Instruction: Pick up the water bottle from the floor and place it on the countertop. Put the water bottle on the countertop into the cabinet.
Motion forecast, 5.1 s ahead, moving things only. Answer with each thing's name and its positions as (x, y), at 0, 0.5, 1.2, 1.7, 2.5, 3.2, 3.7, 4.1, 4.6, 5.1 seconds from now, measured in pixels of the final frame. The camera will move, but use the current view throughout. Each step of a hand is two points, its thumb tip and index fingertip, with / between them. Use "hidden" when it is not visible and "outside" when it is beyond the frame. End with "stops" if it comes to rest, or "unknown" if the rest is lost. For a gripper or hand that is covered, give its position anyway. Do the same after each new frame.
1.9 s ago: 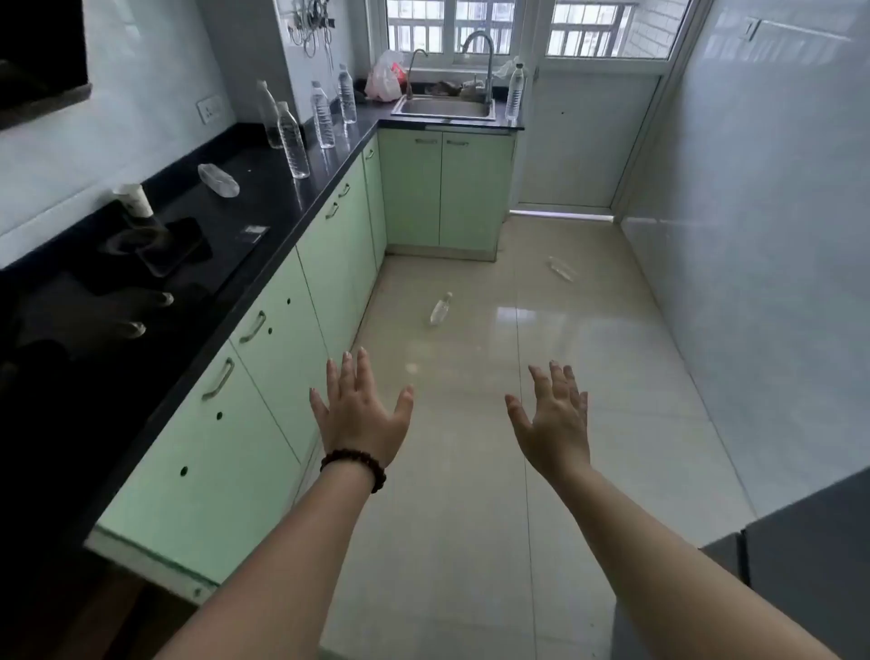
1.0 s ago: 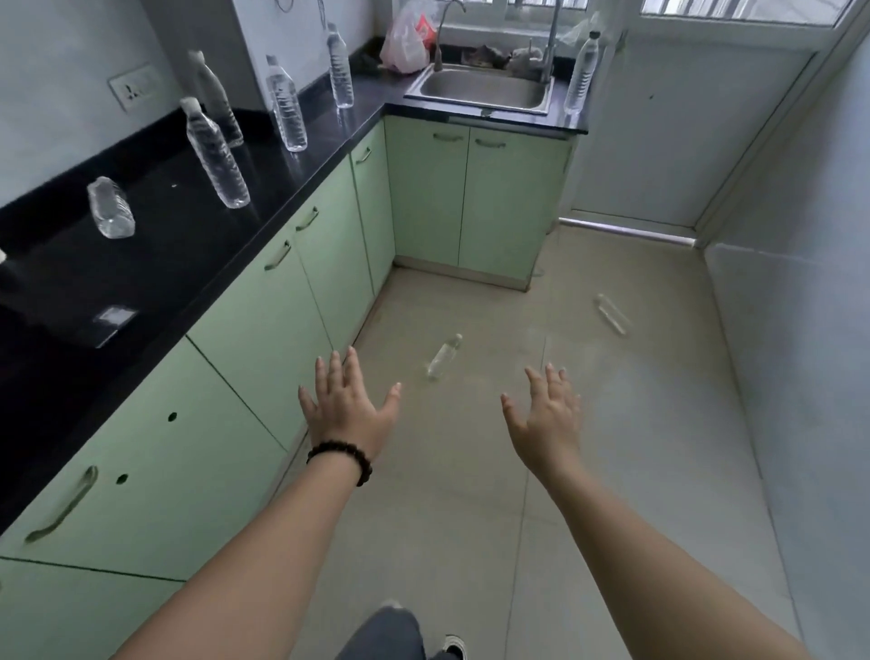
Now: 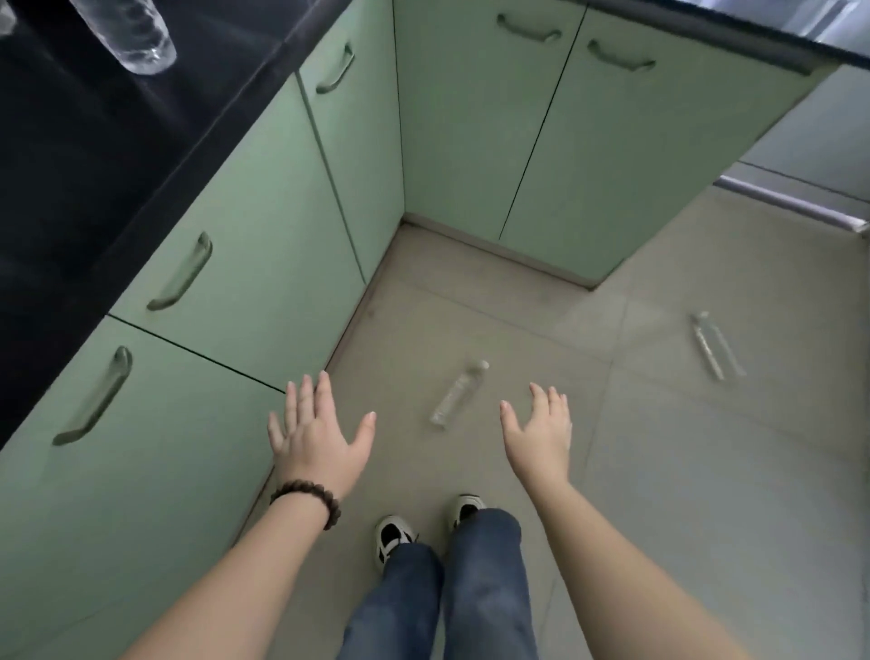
clear water bottle with white cap: (459, 395) (460, 392) (463, 370) (459, 282) (154, 192) (61, 154) outside outside outside hidden
clear water bottle with white cap: (125, 24) (125, 24) (125, 24) (125, 24) (125, 24) outside outside outside hidden hidden
left hand: (366, 409)/(316, 369) (404, 382)/(374, 361) (397, 362)/(364, 338) (264, 283)/(157, 242) outside outside outside outside unknown
right hand: (507, 403)/(535, 384) (446, 385)/(484, 381) (450, 371)/(480, 342) (434, 286)/(481, 185) (23, 214)/(15, 9) outside outside outside unknown

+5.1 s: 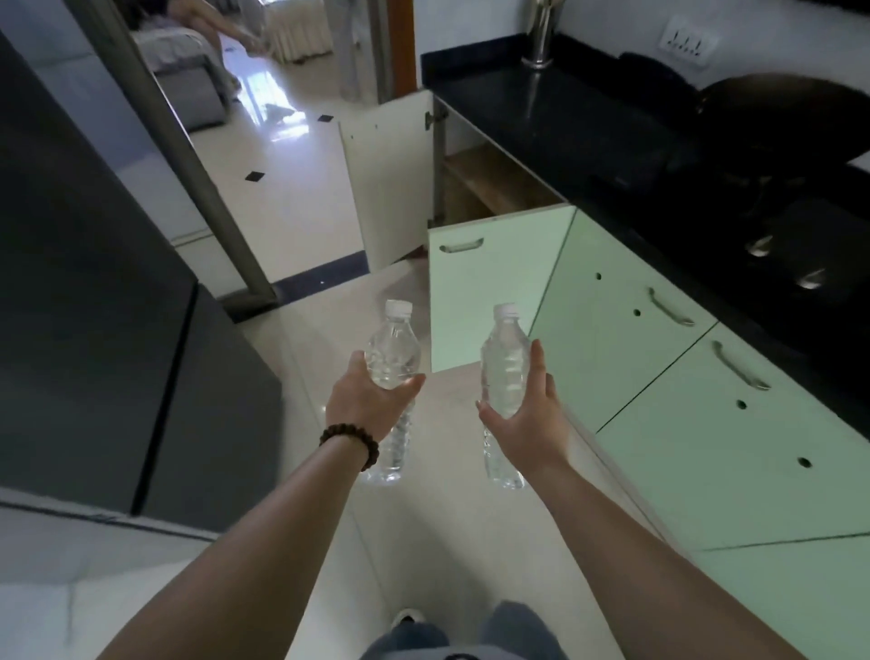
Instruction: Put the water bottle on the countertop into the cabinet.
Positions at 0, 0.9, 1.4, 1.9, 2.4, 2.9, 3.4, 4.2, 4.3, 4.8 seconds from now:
clear water bottle with white cap: (504, 395) (430, 147) (426, 140) (445, 176) (497, 195) (512, 197) (506, 191) (500, 176) (500, 176) (470, 137)
clear water bottle with white cap: (391, 391) (375, 145) (387, 123) (421, 162) (484, 182) (494, 188) (491, 183) (492, 172) (490, 169) (461, 128)
left hand: (422, 371)/(386, 362) (395, 131)/(378, 132) (402, 115)/(391, 116) (434, 157)/(427, 158) (490, 176)/(488, 174) (503, 176)/(502, 180) (481, 205)/(495, 182) (483, 189)/(495, 168) (481, 191)/(492, 167) (445, 149)/(451, 137)
right hand: (479, 401)/(538, 341) (412, 141)/(455, 116) (416, 136)/(455, 124) (437, 173)/(472, 167) (489, 181)/(507, 181) (514, 176)/(517, 185) (485, 192)/(507, 179) (479, 182)/(502, 166) (479, 180)/(504, 170) (450, 151)/(472, 149)

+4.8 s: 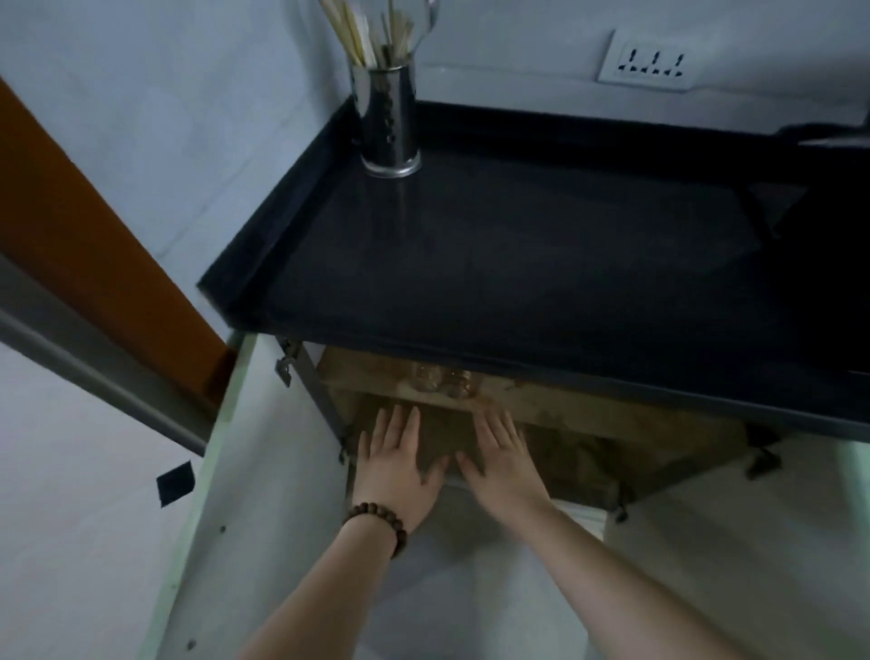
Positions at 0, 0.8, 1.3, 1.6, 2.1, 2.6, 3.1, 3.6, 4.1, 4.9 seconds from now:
left hand: (445, 450)/(412, 400) outside unknown
right hand: (458, 444)/(479, 399) outside unknown

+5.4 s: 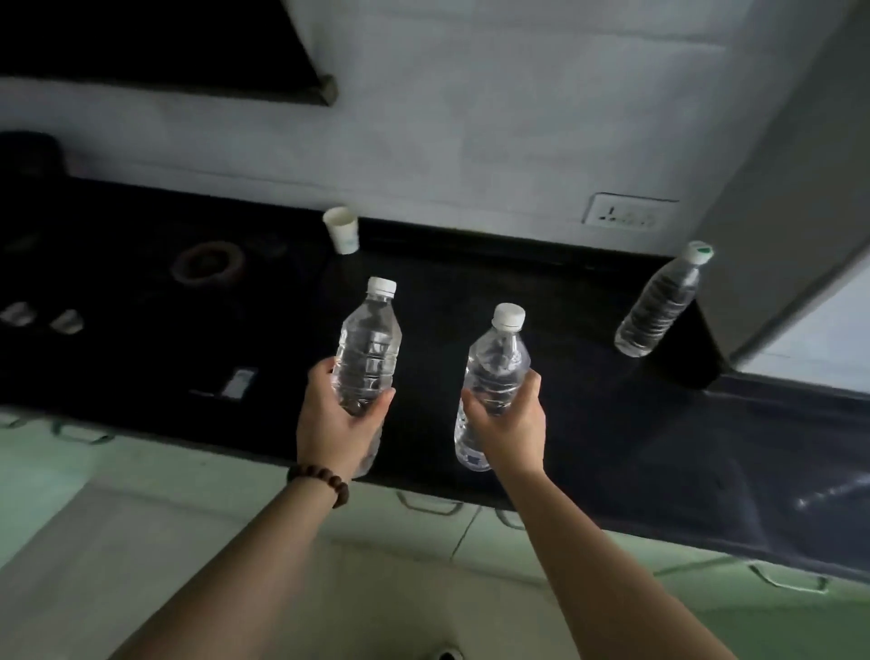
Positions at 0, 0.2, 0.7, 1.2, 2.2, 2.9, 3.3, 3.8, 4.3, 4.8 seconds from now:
clear water bottle with white cap: (364, 374) (185, 444) outside outside outside outside outside outside outside outside
clear water bottle with white cap: (491, 386) (351, 422) outside outside outside outside outside outside outside outside
left hand: (393, 391)/(348, 362) (221, 462)/(167, 443) outside outside outside outside outside outside outside outside
right hand: (463, 392)/(502, 379) (321, 432)/(364, 410) outside outside outside outside outside outside outside outside

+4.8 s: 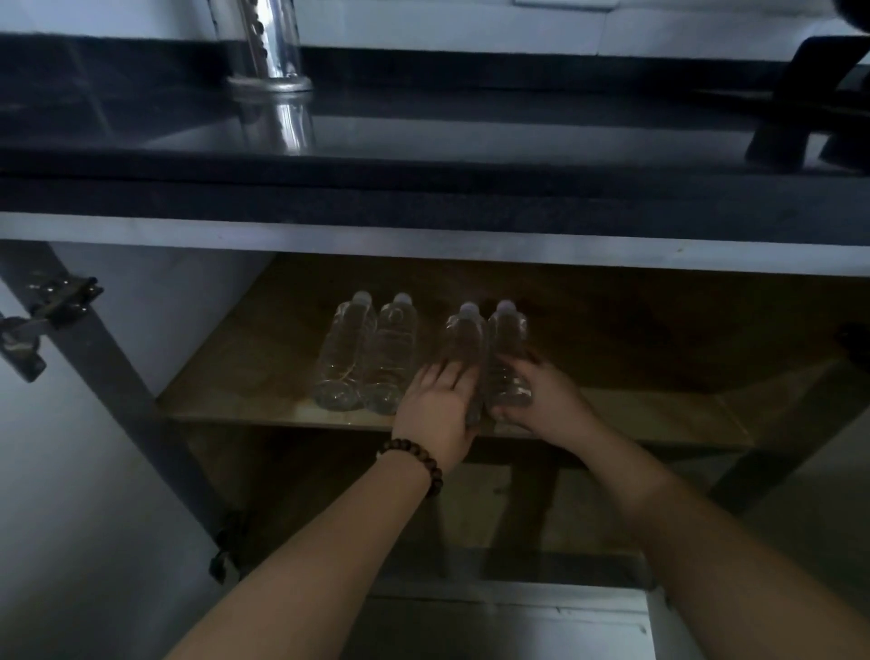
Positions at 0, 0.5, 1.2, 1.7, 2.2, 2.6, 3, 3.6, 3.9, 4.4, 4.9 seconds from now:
clear water bottle with white cap: (462, 361) (458, 343) (556, 109) hidden hidden hidden hidden hidden hidden hidden hidden
clear water bottle with white cap: (507, 361) (508, 341) (658, 112) hidden hidden hidden hidden hidden hidden hidden hidden
left hand: (481, 415)/(479, 354) (499, 410)/(474, 343) outside/(820, 190) unknown
right hand: (490, 408)/(489, 352) (487, 389)/(491, 339) outside unknown

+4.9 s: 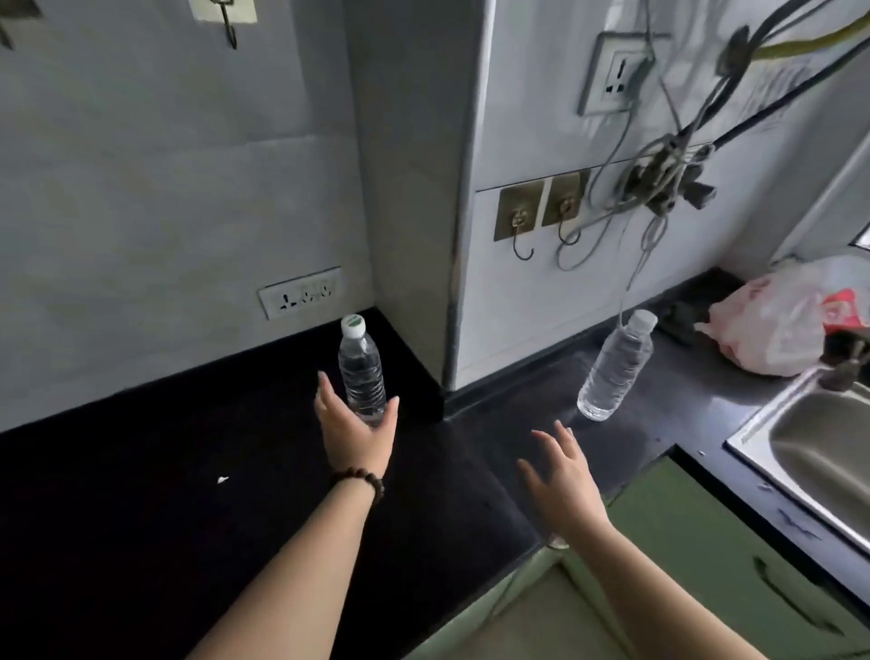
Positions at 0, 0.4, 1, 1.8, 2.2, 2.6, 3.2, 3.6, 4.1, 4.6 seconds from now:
water bottle with green-marked cap: (362, 370) (368, 364) (531, 369) (490, 440) outside hidden hidden hidden hidden hidden
clear water bottle with white cap: (616, 366) (616, 366) (616, 366) (558, 408) (435, 636) hidden hidden hidden hidden hidden
left hand: (398, 400)/(323, 374) (398, 357)/(362, 345) (565, 361)/(533, 341) (524, 416)/(490, 411) outside unknown
right hand: (519, 458)/(533, 428) (525, 424)/(533, 398) (617, 361)/(675, 324) (551, 398)/(566, 359) outside/(427, 594) unknown

